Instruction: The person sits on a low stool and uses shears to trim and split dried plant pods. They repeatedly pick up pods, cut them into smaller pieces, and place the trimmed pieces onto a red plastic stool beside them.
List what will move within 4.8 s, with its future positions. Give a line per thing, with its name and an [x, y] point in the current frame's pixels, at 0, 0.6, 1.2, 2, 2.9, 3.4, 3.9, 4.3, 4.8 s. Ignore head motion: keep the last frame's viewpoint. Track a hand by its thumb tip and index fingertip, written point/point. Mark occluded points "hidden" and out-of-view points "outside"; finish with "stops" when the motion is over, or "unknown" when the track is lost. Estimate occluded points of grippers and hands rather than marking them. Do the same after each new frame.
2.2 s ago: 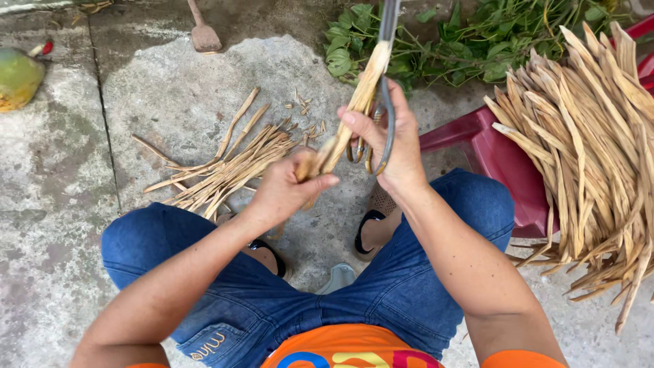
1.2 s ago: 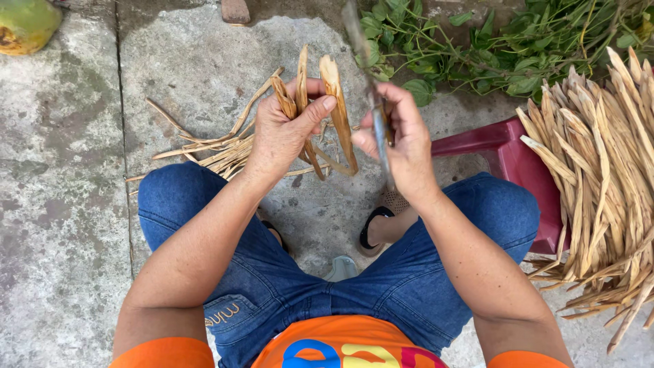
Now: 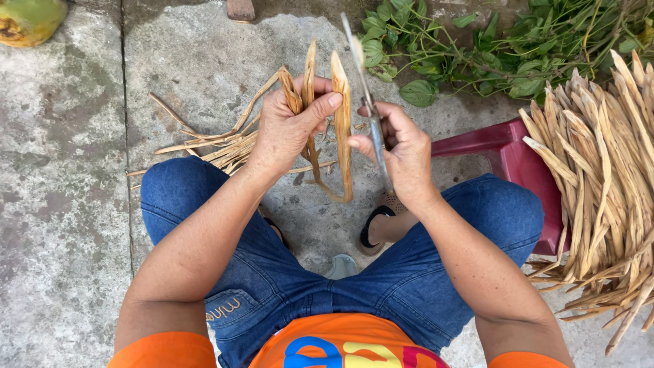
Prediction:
large metal shears: [370, 107] [358, 110] [356, 108] [355, 112] [365, 111] [364, 108] [471, 99] [469, 100] [456, 96]
bunch of dried plant pods: [320, 118] [313, 115] [312, 116] [314, 117] [316, 121] [316, 117] [220, 125] [174, 129] [239, 137]
left hand: [336, 99]/[338, 93] [324, 91]/[320, 90] [327, 92]/[320, 95] [327, 95]/[322, 94] [332, 99]/[326, 97] [328, 95]/[331, 96] unknown
right hand: [348, 143]/[365, 109] [334, 148]/[368, 97] [332, 145]/[365, 93] [333, 147]/[365, 104] [340, 142]/[359, 106] [345, 129]/[352, 105] [474, 113]/[449, 92] [456, 126]/[446, 110] [437, 124]/[432, 113]

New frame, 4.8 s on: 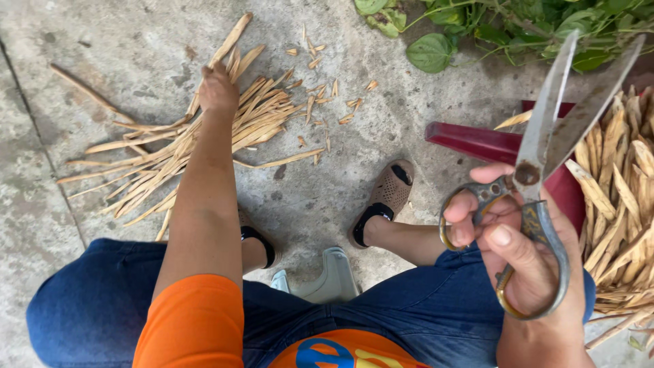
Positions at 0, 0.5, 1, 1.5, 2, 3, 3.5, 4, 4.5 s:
large metal shears: [528, 179] [479, 186] [426, 169] [419, 193] [396, 194] [398, 198] [398, 192] [408, 190] [435, 182]
bunch of dried plant pods: [199, 112] [227, 61] [317, 201] [321, 202] [328, 208] [332, 215] stops
left hand: [239, 80]/[217, 63] [257, 24]/[259, 10] [339, 189]/[348, 164] [338, 172]/[338, 149] [351, 183]/[347, 166] [354, 194]/[353, 178] [354, 196]/[355, 182] [358, 197]/[357, 186] [360, 200]/[359, 189]
right hand: [498, 235]/[479, 178] [439, 222]/[444, 170] [389, 216]/[424, 150] [368, 243]/[416, 166] [348, 240]/[409, 180] [353, 245]/[402, 178] [359, 240]/[396, 173] [366, 233]/[399, 164] [385, 219]/[416, 160]

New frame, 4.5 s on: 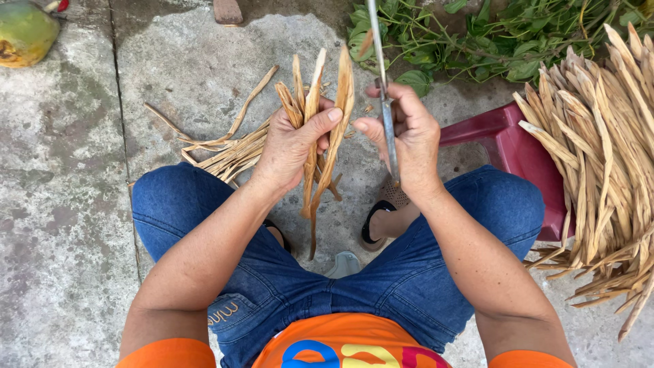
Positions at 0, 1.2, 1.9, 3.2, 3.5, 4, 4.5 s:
large metal shears: [384, 97] [356, 107] [357, 109] [377, 103] [375, 106] [359, 112] [342, 127]
bunch of dried plant pods: [320, 133] [317, 132] [318, 133] [305, 119] [306, 115] [304, 113] [288, 111]
left hand: [334, 112]/[335, 111] [327, 106]/[329, 105] [333, 111]/[333, 111] [322, 100]/[326, 83] [319, 98]/[325, 85] [314, 90]/[319, 79] [306, 86]/[298, 74]
right hand: [353, 125]/[372, 88] [324, 149]/[361, 90] [330, 149]/[361, 97] [348, 127]/[368, 94] [351, 124]/[363, 104] [336, 140]/[356, 101] [345, 156]/[330, 139]

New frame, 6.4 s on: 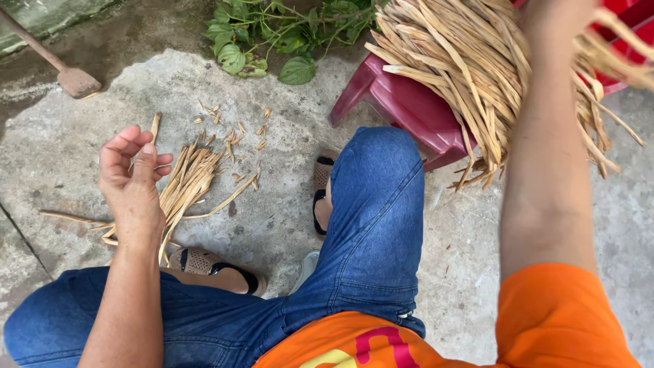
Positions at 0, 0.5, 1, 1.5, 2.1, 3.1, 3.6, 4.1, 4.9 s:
large metal shears: hidden [522, 11] [413, 33] [250, 66] [243, 72] [207, 70] [208, 66] [216, 65] [211, 80]
bunch of dried plant pods: hidden hidden hidden hidden [151, 223] [195, 155] [199, 160] [188, 158] [182, 152]
left hand: [150, 148]/[135, 133] [126, 149]/[114, 137] [104, 161]/[107, 163] [190, 178]/[175, 175] [189, 172]/[171, 172] [215, 146]/[234, 144] [194, 137]/[213, 123] [178, 130]/[193, 130] [200, 139]/[201, 133]

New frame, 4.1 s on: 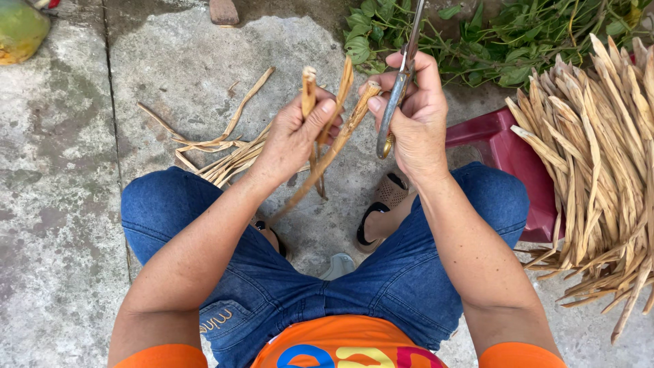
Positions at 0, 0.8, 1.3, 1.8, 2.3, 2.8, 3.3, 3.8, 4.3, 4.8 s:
large metal shears: [405, 70] [395, 80] [394, 82] [390, 84] [393, 84] [384, 96] [337, 116] [337, 116] [341, 116] [350, 109]
bunch of dried plant pods: [327, 133] [328, 126] [328, 130] [329, 126] [327, 128] [307, 120] [291, 112] [296, 112] [298, 115] [297, 120]
left hand: [333, 106]/[339, 110] [346, 123]/[347, 117] [344, 122]/[348, 115] [346, 127]/[337, 116] [346, 126]/[335, 112] [318, 102]/[319, 91] [298, 88]/[300, 79] [299, 83]/[301, 82] [307, 88]/[309, 88] [305, 89]/[308, 88]
right hand: [368, 98]/[393, 61] [358, 112]/[387, 73] [357, 115]/[384, 74] [354, 115]/[380, 75] [351, 110]/[382, 76] [352, 120]/[379, 69] [318, 164]/[339, 101] [316, 160]/[341, 103] [316, 158]/[343, 101] [326, 141]/[342, 101]

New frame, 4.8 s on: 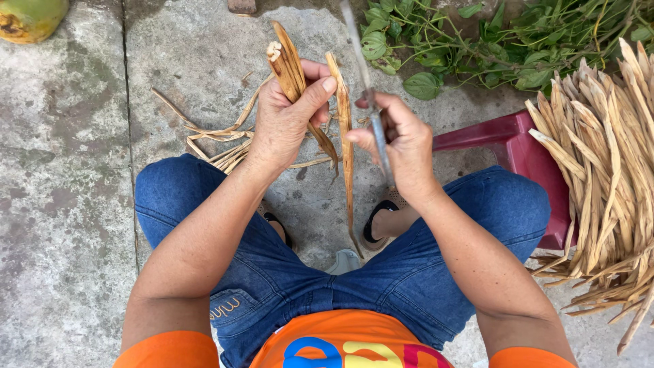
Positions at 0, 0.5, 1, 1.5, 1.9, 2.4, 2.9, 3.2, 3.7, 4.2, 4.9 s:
large metal shears: [372, 104] [377, 97] [373, 103] [363, 110] [362, 111] [365, 111] [373, 108] [380, 95] [396, 92] [367, 108] [387, 93]
bunch of dried plant pods: [319, 112] [332, 116] [323, 114] [321, 114] [323, 113] [322, 113] [331, 116] [333, 116] [336, 113] [327, 115] [342, 114]
left hand: [329, 82]/[332, 81] [353, 102]/[350, 90] [341, 93]/[336, 88] [338, 92]/[331, 88] [341, 92]/[335, 90] [337, 88]/[334, 80] [347, 98]/[344, 94] [349, 99]/[350, 91] [349, 101]/[355, 90] [339, 94]/[340, 88] [354, 106]/[358, 82]
right hand: [346, 136]/[364, 96] [348, 132]/[361, 99] [346, 131]/[361, 93] [335, 141]/[362, 99] [337, 143]/[359, 104] [337, 144]/[362, 98] [345, 131]/[361, 101] [353, 122]/[367, 87] [360, 115]/[379, 80] [341, 145]/[370, 96] [351, 121]/[374, 88]

